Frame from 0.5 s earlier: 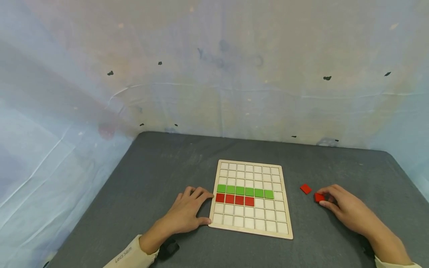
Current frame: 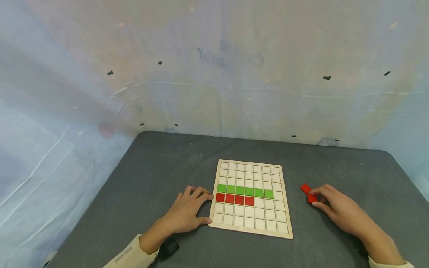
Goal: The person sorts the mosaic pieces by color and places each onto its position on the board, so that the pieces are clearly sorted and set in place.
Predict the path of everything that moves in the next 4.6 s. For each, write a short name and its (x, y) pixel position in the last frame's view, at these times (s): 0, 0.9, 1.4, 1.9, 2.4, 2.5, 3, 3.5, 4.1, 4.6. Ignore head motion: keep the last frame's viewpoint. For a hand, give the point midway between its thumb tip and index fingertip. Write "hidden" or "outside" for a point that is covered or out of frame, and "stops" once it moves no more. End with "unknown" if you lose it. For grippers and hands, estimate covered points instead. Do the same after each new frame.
red square tile: (312, 199) (307, 199) (301, 201) (294, 202) (287, 201) (286, 201) (280, 199) (273, 198) (263, 198) (260, 201)
right hand: (308, 201) (304, 202) (297, 203) (291, 204) (283, 204) (282, 204) (276, 201) (269, 200) (259, 201) (256, 204)

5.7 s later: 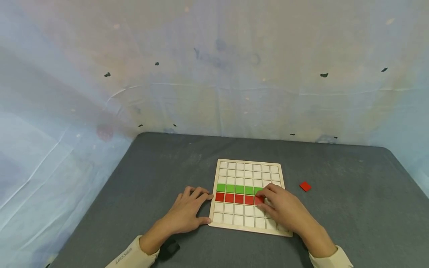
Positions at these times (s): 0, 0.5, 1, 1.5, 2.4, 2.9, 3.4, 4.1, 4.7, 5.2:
right hand: (254, 204) (255, 205) (256, 204) (257, 203) (304, 185) (306, 188) (302, 189) (301, 192) stops

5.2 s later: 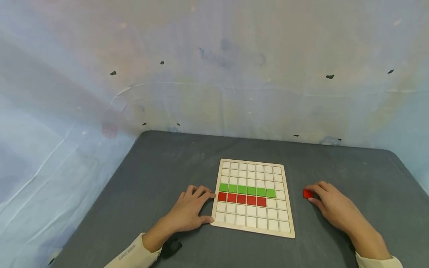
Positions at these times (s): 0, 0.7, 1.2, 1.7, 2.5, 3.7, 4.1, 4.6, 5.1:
red square tile: (308, 194) (307, 193) (307, 193) (305, 194) (299, 196) (288, 198) (282, 200) (277, 201) (273, 202)
right hand: (305, 197) (305, 196) (304, 195) (303, 195) (295, 198) (283, 200) (278, 202) (273, 205) (268, 206)

